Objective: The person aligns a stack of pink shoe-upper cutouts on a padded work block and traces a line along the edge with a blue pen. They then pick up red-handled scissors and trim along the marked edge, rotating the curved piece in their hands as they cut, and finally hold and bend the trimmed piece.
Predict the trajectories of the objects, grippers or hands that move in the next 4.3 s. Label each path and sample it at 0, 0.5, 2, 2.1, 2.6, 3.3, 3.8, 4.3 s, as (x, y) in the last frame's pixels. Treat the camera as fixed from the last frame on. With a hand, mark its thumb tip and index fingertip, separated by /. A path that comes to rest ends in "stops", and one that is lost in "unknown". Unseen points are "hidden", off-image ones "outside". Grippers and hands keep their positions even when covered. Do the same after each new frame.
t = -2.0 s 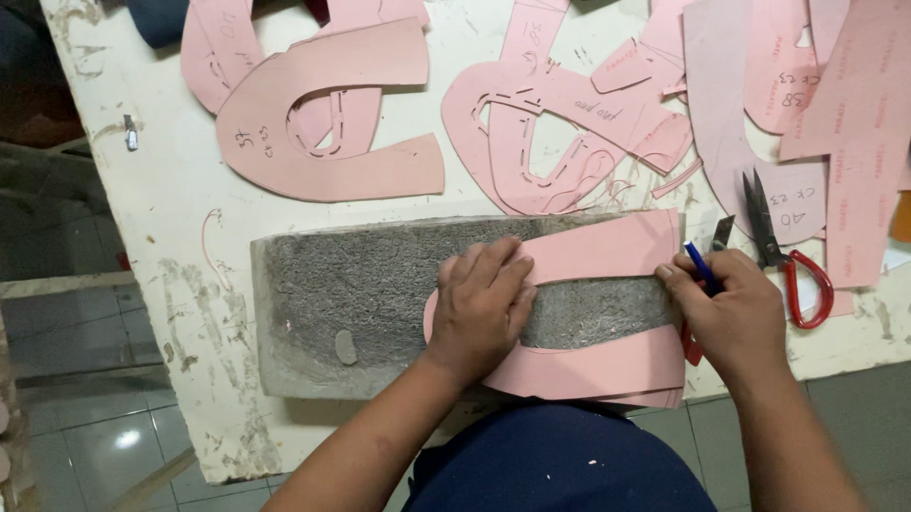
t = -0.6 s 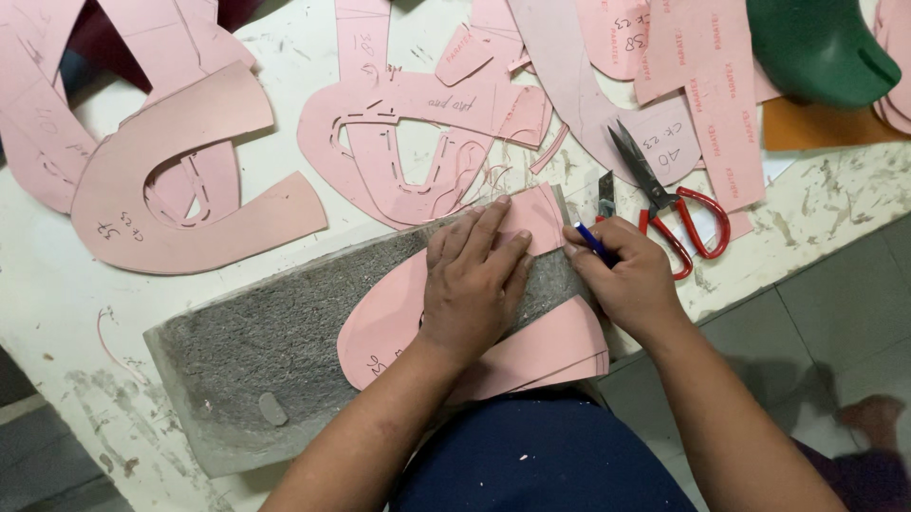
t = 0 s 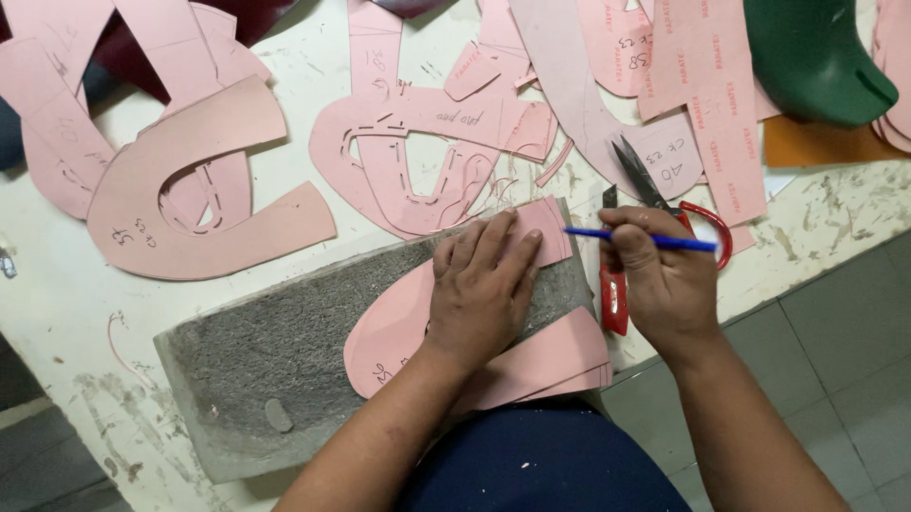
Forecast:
pink U-shaped template marked 36: (391, 330) (389, 327) (429, 495) (408, 500) (597, 502) (823, 70) (781, 74) (781, 74)
pink slotted shoe-upper cutout: (569, 384) (570, 383) (562, 426) (575, 426) (681, 411) (606, 439) (603, 352) (590, 351)
blue pen: (641, 239) (605, 227) (626, 381) (646, 386) (732, 365) outside (765, 258) (740, 243)
left hand: (534, 266)/(535, 232) (535, 265)/(536, 231) (415, 323)/(403, 286) (389, 344)/(372, 308) (514, 385)/(477, 353) (563, 399)/(560, 384) (544, 357)/(537, 338) (535, 353)/(529, 335)
right hand: (618, 232)/(605, 220) (583, 229)/(576, 212) (594, 378)/(611, 369) (611, 371)/(625, 368) (690, 373)/(686, 305) (867, 203)/(879, 191) (728, 239)/(729, 206) (707, 223)/(710, 189)

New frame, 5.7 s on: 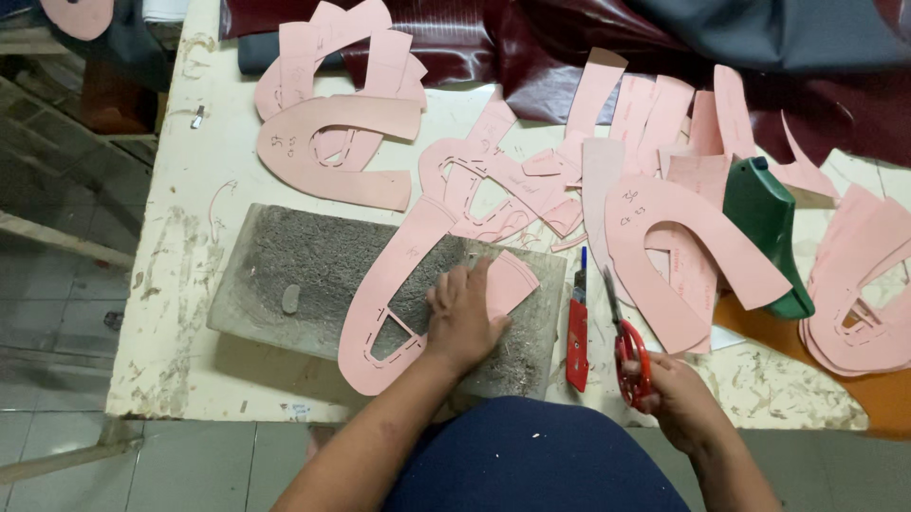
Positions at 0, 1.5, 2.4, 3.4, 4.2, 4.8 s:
pink slotted shoe-upper cutout: (391, 320) (414, 292) (443, 331) (475, 361) (472, 364) (468, 367)
red-handled scissors: (622, 334) (628, 375) (685, 327) (612, 355) stops
left hand: (505, 322)/(484, 259) (598, 308)/(602, 291) (553, 237)/(555, 238) (572, 278)/(580, 282) (574, 282)/(577, 291) (571, 287)/(580, 291)
right hand: (626, 362)/(618, 362) (639, 425)/(623, 381) (657, 365)/(680, 325) (616, 403)/(598, 351) stops

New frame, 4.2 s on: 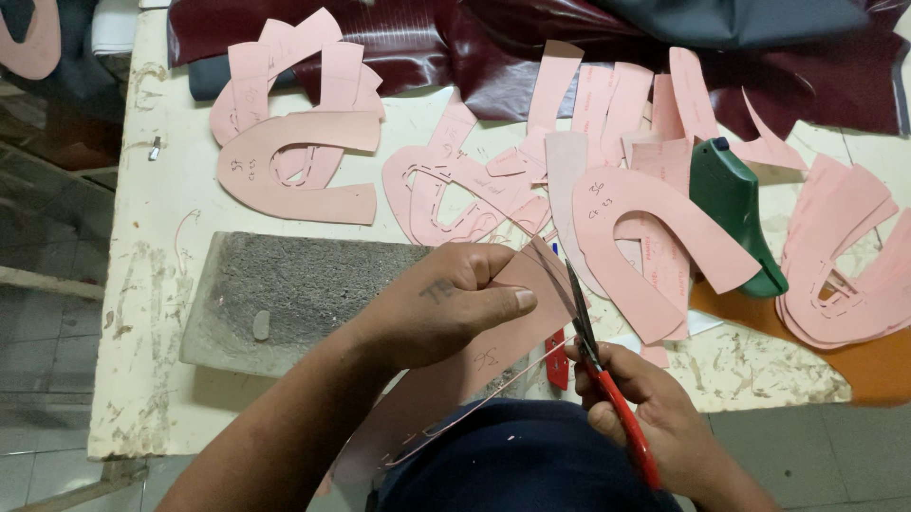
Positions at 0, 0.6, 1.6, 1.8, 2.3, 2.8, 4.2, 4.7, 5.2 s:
pink slotted shoe-upper cutout: (434, 391) (431, 394) (435, 399) (435, 399) (436, 397) (443, 392) (454, 384) (464, 391) (464, 390)
red-handled scissors: (592, 356) (591, 358) (597, 366) (597, 366) (599, 365) (605, 354) (612, 353) stops
left hand: (528, 300)/(535, 306) (525, 305)/(538, 305) (530, 312)/(539, 313) (527, 313)/(539, 314) (528, 314)/(544, 313) (544, 311)/(549, 320) (545, 326)/(526, 332) (553, 334)/(530, 340) (555, 334)/(543, 340)
right hand: (590, 413)/(573, 358) (592, 414)/(569, 355) (607, 418)/(584, 374) (609, 421)/(589, 381) (602, 419)/(595, 380) (604, 405)/(597, 368) (616, 399)/(616, 369) (618, 394)/(624, 379) (621, 394)/(630, 380)

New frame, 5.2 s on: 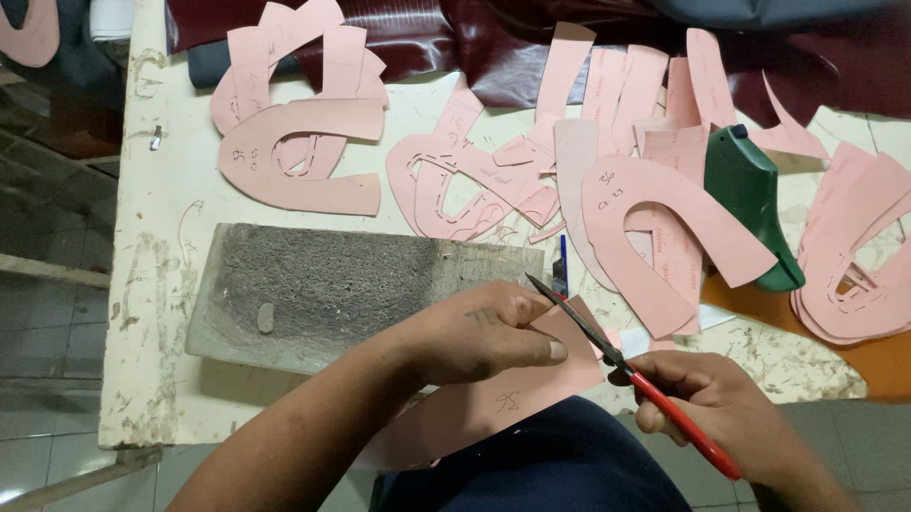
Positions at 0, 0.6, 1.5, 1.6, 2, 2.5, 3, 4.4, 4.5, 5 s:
pink slotted shoe-upper cutout: (463, 410) (414, 364) (345, 306) (346, 290) (407, 314) (540, 376) (544, 380) (536, 390) (535, 391) (536, 401)
red-handled scissors: (616, 361) (635, 300) (605, 340) (595, 340) (681, 312) (744, 291) (730, 275) (722, 289) (725, 288) (730, 280)
left hand: (555, 355)/(544, 359) (513, 285)/(503, 286) (533, 304)/(542, 270) (529, 301)/(538, 272) (560, 307)/(564, 240) (562, 283)/(575, 225) (574, 284)/(610, 265) (569, 312)/(592, 290) (569, 315)/(592, 293) (570, 320)/(588, 312)
right hand: (623, 409)/(633, 393) (602, 345)/(611, 310) (600, 381)/(581, 334) (593, 385)/(573, 339) (612, 352)/(622, 319) (657, 339)/(668, 294) (651, 322)/(660, 281) (649, 306)/(681, 264) (648, 305)/(678, 270) (643, 309)/(673, 273)

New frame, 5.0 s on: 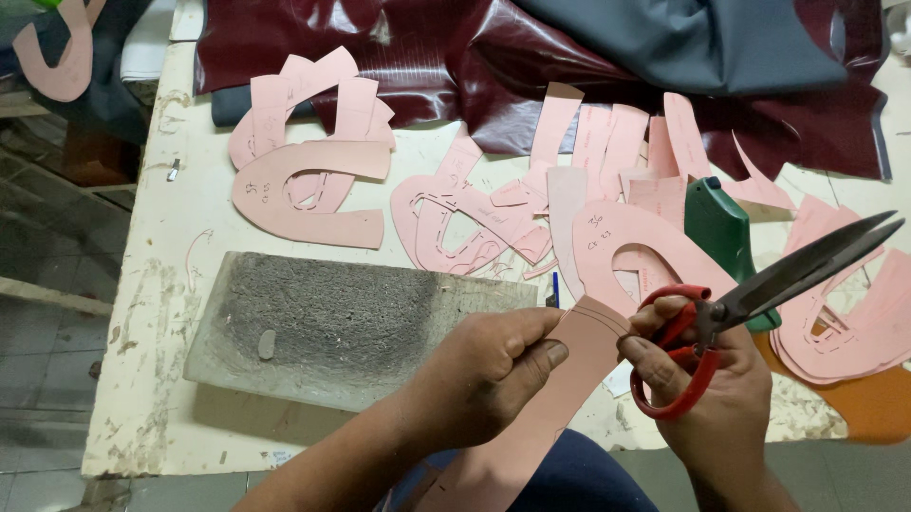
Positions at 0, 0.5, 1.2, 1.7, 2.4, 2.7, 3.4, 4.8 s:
pink slotted shoe-upper cutout: (530, 434) (442, 311) (544, 225) (533, 229) (495, 266) (508, 261) (518, 264) (487, 267)
red-handled scissors: (712, 317) (686, 299) (665, 314) (636, 327) (630, 336) (623, 339) (614, 338) (597, 343)
left hand: (562, 352)/(579, 344) (556, 365)/(582, 345) (555, 344)/(569, 333) (546, 334)/(562, 332) (509, 334)/(529, 332) (523, 354)/(537, 350) (543, 311)/(567, 302) (515, 283)/(539, 283)
right hand: (631, 344)/(659, 310) (662, 325)/(637, 314) (603, 356)/(602, 329) (579, 362)/(588, 341) (595, 374)/(587, 349) (572, 379)/(583, 351) (570, 385)/(573, 357) (560, 396)/(562, 365)

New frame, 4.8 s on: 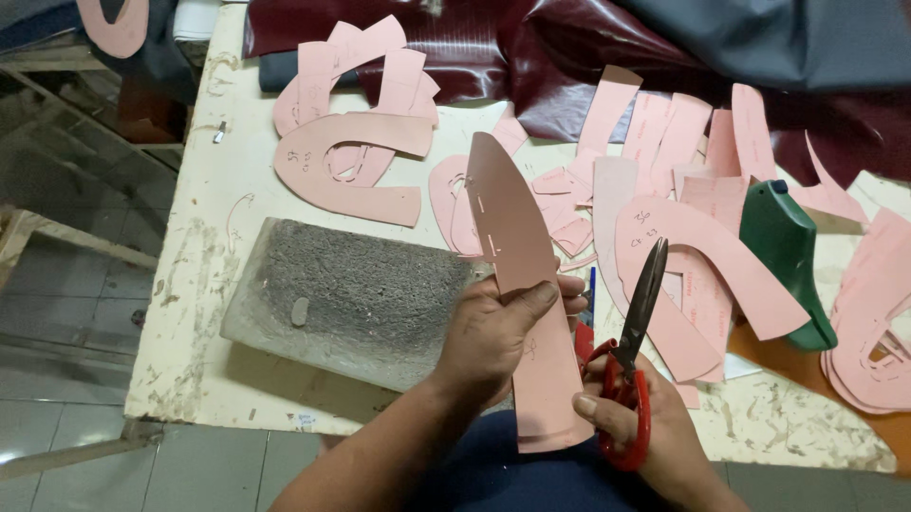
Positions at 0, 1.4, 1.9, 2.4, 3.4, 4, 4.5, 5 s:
pink slotted shoe-upper cutout: (520, 263) (519, 286) (495, 263) (478, 258) (424, 235) (486, 218) (407, 267) (389, 305)
red-handled scissors: (626, 351) (632, 359) (666, 342) (661, 371) (664, 421) (648, 367) (638, 318) (584, 352)
left hand: (549, 284)/(574, 286) (547, 321)/(565, 317) (543, 357)/(562, 351) (541, 334)/(554, 331) (500, 349)/(519, 364) (535, 354)/(553, 337) (538, 335)/(542, 335) (532, 291)/(556, 297)
right hand: (583, 401)/(587, 369) (578, 404)/(592, 373) (619, 380)/(613, 357) (602, 390)/(630, 348) (593, 461)/(599, 402) (574, 391)/(591, 361) (631, 346)/(590, 352) (576, 394)/(556, 354)

